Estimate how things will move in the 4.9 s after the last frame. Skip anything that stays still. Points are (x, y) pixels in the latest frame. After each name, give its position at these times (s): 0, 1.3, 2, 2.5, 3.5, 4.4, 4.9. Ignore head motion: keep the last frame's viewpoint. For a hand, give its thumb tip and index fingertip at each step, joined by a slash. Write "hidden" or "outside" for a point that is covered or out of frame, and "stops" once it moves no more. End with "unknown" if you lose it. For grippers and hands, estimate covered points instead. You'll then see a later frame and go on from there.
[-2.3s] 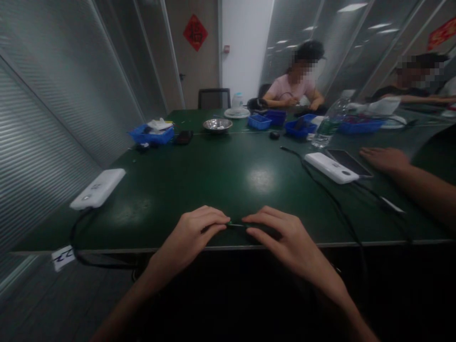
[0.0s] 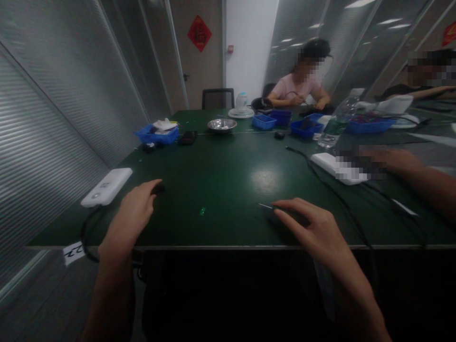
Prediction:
small screwdriver: (274, 209) (280, 201) (285, 188) (281, 189) (248, 180) (244, 183) (243, 183)
small black key fob: (159, 188) (159, 186) (173, 186) (170, 186) (196, 179) (228, 182) (233, 183)
white power bank with cable: (107, 187) (107, 187) (107, 187) (101, 190) (91, 194) stops
left hand: (157, 194)/(162, 182) (163, 186)/(163, 186) (176, 185)/(177, 182) unknown
right hand: (279, 212)/(273, 207) (285, 205)/(279, 201) (289, 188)/(284, 185) (287, 190)/(281, 186) (251, 185)/(247, 180) (247, 188)/(243, 184) (245, 187)/(242, 183)

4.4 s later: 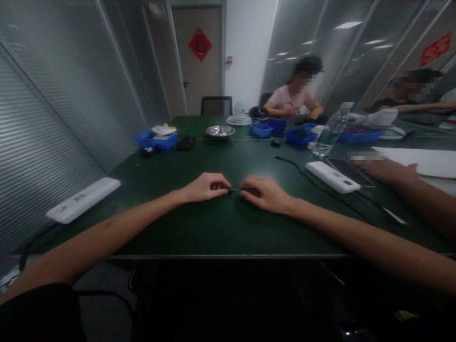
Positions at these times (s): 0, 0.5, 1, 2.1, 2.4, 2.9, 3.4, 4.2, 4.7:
small black key fob: (224, 189) (230, 190) (205, 169) (229, 189) (229, 189) (228, 190) (228, 191) (229, 189) (217, 176)
left hand: (228, 193)/(231, 190) (231, 194)/(237, 190) (206, 171)/(209, 167) (230, 192)/(233, 189) (229, 191)/(233, 189) (228, 190)/(234, 188) (228, 192)/(235, 190) (228, 193)/(236, 186) (216, 177)/(221, 173)
right hand: (244, 195)/(240, 191) (242, 194)/(239, 190) (246, 185)/(246, 185) (246, 191)/(244, 189) (246, 193)/(244, 190) (245, 193)/(242, 190) stops

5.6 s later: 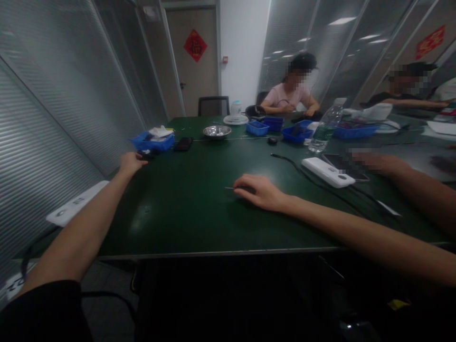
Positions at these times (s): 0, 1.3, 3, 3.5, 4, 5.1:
small screwdriver: (237, 188) (236, 190) hidden hidden hidden (240, 307)
small black key fob: (142, 158) hidden (222, 186) stops
left hand: (148, 164)/(143, 159) (152, 158)/(150, 156) (222, 188)/(225, 185) stops

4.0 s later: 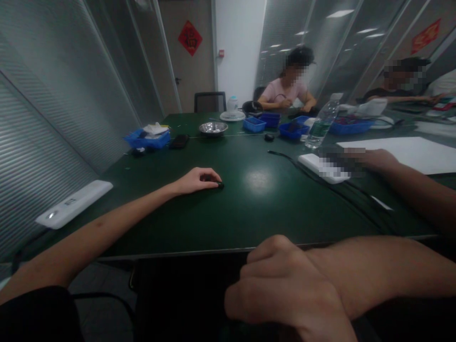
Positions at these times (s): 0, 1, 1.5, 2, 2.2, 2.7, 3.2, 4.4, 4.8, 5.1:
small screwdriver: hidden (235, 308) (233, 304) (231, 178) (232, 184) (232, 183) (230, 185) (236, 176) stops
small black key fob: (218, 184) (219, 185) (218, 185) (219, 184) (217, 183) (217, 183) (220, 186) (221, 181) (210, 173) (164, 155)
left hand: (219, 187)/(221, 183) (218, 186)/(222, 183) (218, 186)/(221, 183) (218, 187)/(221, 182) (217, 186)/(220, 182) (217, 187)/(220, 183) (218, 189)/(222, 184) (221, 186)/(227, 179) (209, 175)/(215, 167) (167, 159)/(171, 153)
right hand: outside/(234, 321) (224, 331)/(248, 317) (226, 317)/(249, 303) (233, 183)/(228, 180) (234, 188)/(232, 185) (233, 188)/(230, 186) (230, 189)/(227, 187) (236, 178)/(235, 177) stops

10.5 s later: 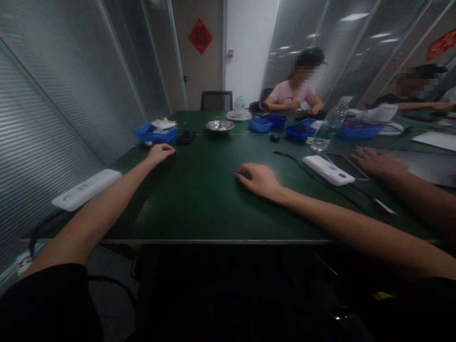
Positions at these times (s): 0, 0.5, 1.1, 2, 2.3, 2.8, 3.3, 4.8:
small screwdriver: (239, 174) (239, 175) (239, 174) (234, 178) (234, 180) (234, 176) (235, 175) (257, 154)
small black key fob: (171, 152) (171, 152) (189, 153) (223, 179) (226, 181) (225, 182) (227, 182) (221, 173)
left hand: (176, 152)/(175, 152) (175, 152)/(175, 152) (194, 155)/(193, 152) (221, 182)/(226, 179) (226, 185)/(229, 182) (226, 186)/(232, 177) (226, 187)/(232, 176) (220, 175)/(222, 173)
right hand: (239, 177)/(239, 175) (239, 177)/(239, 175) (238, 177)/(238, 175) (235, 183)/(232, 180) (233, 186)/(230, 182) (235, 178)/(233, 176) (235, 177)/(234, 175) (258, 160)/(254, 152)

